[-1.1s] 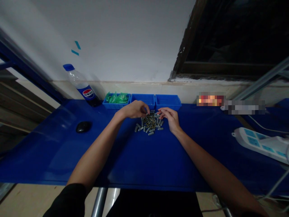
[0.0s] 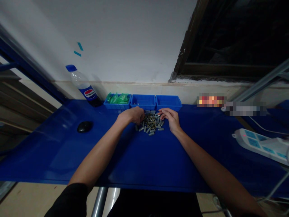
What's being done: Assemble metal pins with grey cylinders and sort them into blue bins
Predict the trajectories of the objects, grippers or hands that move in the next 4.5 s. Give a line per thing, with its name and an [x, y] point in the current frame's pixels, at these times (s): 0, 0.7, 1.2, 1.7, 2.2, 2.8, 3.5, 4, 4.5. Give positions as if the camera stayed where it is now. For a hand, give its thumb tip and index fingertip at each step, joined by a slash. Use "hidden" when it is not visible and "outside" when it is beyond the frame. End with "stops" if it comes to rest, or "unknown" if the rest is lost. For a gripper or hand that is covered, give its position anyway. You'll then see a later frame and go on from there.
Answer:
grey cylinder: [136, 128] [136, 128] [136, 128] [134, 125] [147, 113] [144, 101] [148, 102] hidden hidden
grey cylinder: [141, 129] [141, 129] [141, 129] [141, 129] [141, 129] [141, 129] [146, 121] [149, 116] [146, 106]
left hand: [137, 124]/[140, 123] [150, 113]/[152, 112] [141, 115]/[141, 113] [134, 124]/[139, 120] [148, 113]/[148, 111] [145, 103]/[145, 101] [139, 130]/[144, 124] [149, 118]/[151, 117] [148, 106]/[148, 106]

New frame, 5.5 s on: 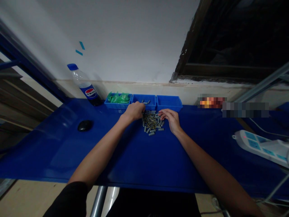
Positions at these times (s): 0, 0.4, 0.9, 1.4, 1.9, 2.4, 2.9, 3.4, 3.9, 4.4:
grey cylinder: hidden [154, 113] [148, 103] hidden hidden hidden hidden hidden hidden hidden
grey cylinder: hidden hidden hidden hidden [140, 123] [140, 123] [140, 123] [140, 123] [144, 118] [148, 112]
left hand: [139, 115]/[144, 113] [152, 111]/[155, 110] [148, 105]/[149, 102] [141, 121]/[145, 117] [142, 118]/[143, 116] [141, 114]/[144, 112] [150, 105]/[149, 107] [146, 104]/[148, 103] [139, 126]/[143, 120] [145, 115]/[150, 114]

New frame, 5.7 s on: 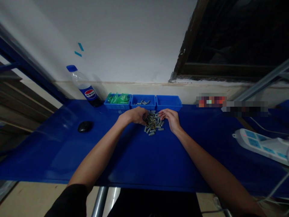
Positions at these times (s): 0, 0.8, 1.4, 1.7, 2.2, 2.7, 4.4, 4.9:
grey cylinder: [145, 129] [147, 118] [148, 110] [146, 102] hidden hidden hidden hidden
metal pin: hidden hidden hidden hidden hidden hidden [154, 111] [165, 109]
left hand: [144, 126]/[145, 120] [139, 125]/[145, 121] [148, 112]/[150, 110] [145, 102]/[145, 101] [145, 123]/[147, 119] [145, 128]/[148, 122] [151, 111]/[150, 108] [145, 113]/[149, 113]
right hand: [163, 111]/[160, 114] [163, 111]/[160, 114] [162, 111]/[159, 114] [162, 111]/[159, 114] [162, 111]/[160, 114] [163, 111]/[160, 114] [157, 114]/[158, 112] [164, 109]/[164, 107]

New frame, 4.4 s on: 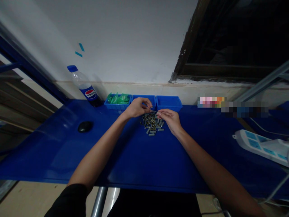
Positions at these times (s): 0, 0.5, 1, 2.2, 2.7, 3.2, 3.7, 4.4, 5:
metal pin: [154, 112] [165, 109] hidden hidden hidden hidden hidden hidden hidden
grey cylinder: hidden hidden hidden hidden [152, 110] [146, 102] hidden hidden hidden
left hand: [151, 112]/[150, 108] [146, 113]/[149, 114] [145, 113]/[149, 113] [144, 111]/[148, 112] [151, 111]/[152, 110] [145, 102]/[146, 102] [145, 112]/[147, 113] [144, 113]/[149, 112] [156, 109]/[156, 110]
right hand: [157, 114]/[158, 113] [164, 110]/[165, 107] [165, 110]/[164, 110] [165, 110]/[163, 111] [164, 110]/[162, 111] [163, 111]/[161, 112] stops

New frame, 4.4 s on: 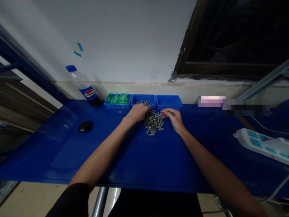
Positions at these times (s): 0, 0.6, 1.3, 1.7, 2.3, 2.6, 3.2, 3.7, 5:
grey cylinder: hidden [155, 112] [148, 102] hidden hidden hidden hidden hidden hidden
grey cylinder: hidden hidden hidden hidden hidden [152, 112] [146, 102] hidden hidden
left hand: [144, 112]/[149, 111] [156, 109]/[156, 110] [147, 102]/[148, 102] [146, 112]/[150, 112] [144, 112]/[148, 113] [152, 113]/[152, 111] [146, 105]/[147, 102] [148, 130]/[152, 130] [153, 115]/[155, 115]

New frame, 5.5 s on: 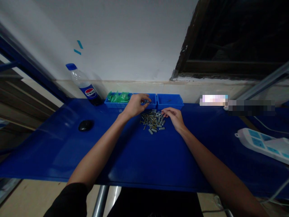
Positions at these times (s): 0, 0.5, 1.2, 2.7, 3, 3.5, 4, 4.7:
grey cylinder: [150, 131] [151, 132] [154, 114] hidden hidden hidden hidden hidden
grey cylinder: [154, 130] [154, 130] [154, 130] [155, 131] [156, 130] [153, 115] [152, 108] hidden
left hand: [148, 104]/[151, 102] [146, 133]/[151, 132] [155, 116]/[155, 114] [149, 132]/[153, 131] [150, 131]/[153, 131] [152, 117]/[156, 116] [154, 108]/[153, 109] [154, 116]/[156, 116]
right hand: [164, 110]/[162, 112] [164, 111]/[162, 112] [164, 111]/[162, 112] [163, 112]/[161, 113] [163, 111]/[162, 113] [163, 112]/[162, 113] [163, 111]/[161, 113] [163, 134]/[163, 130]

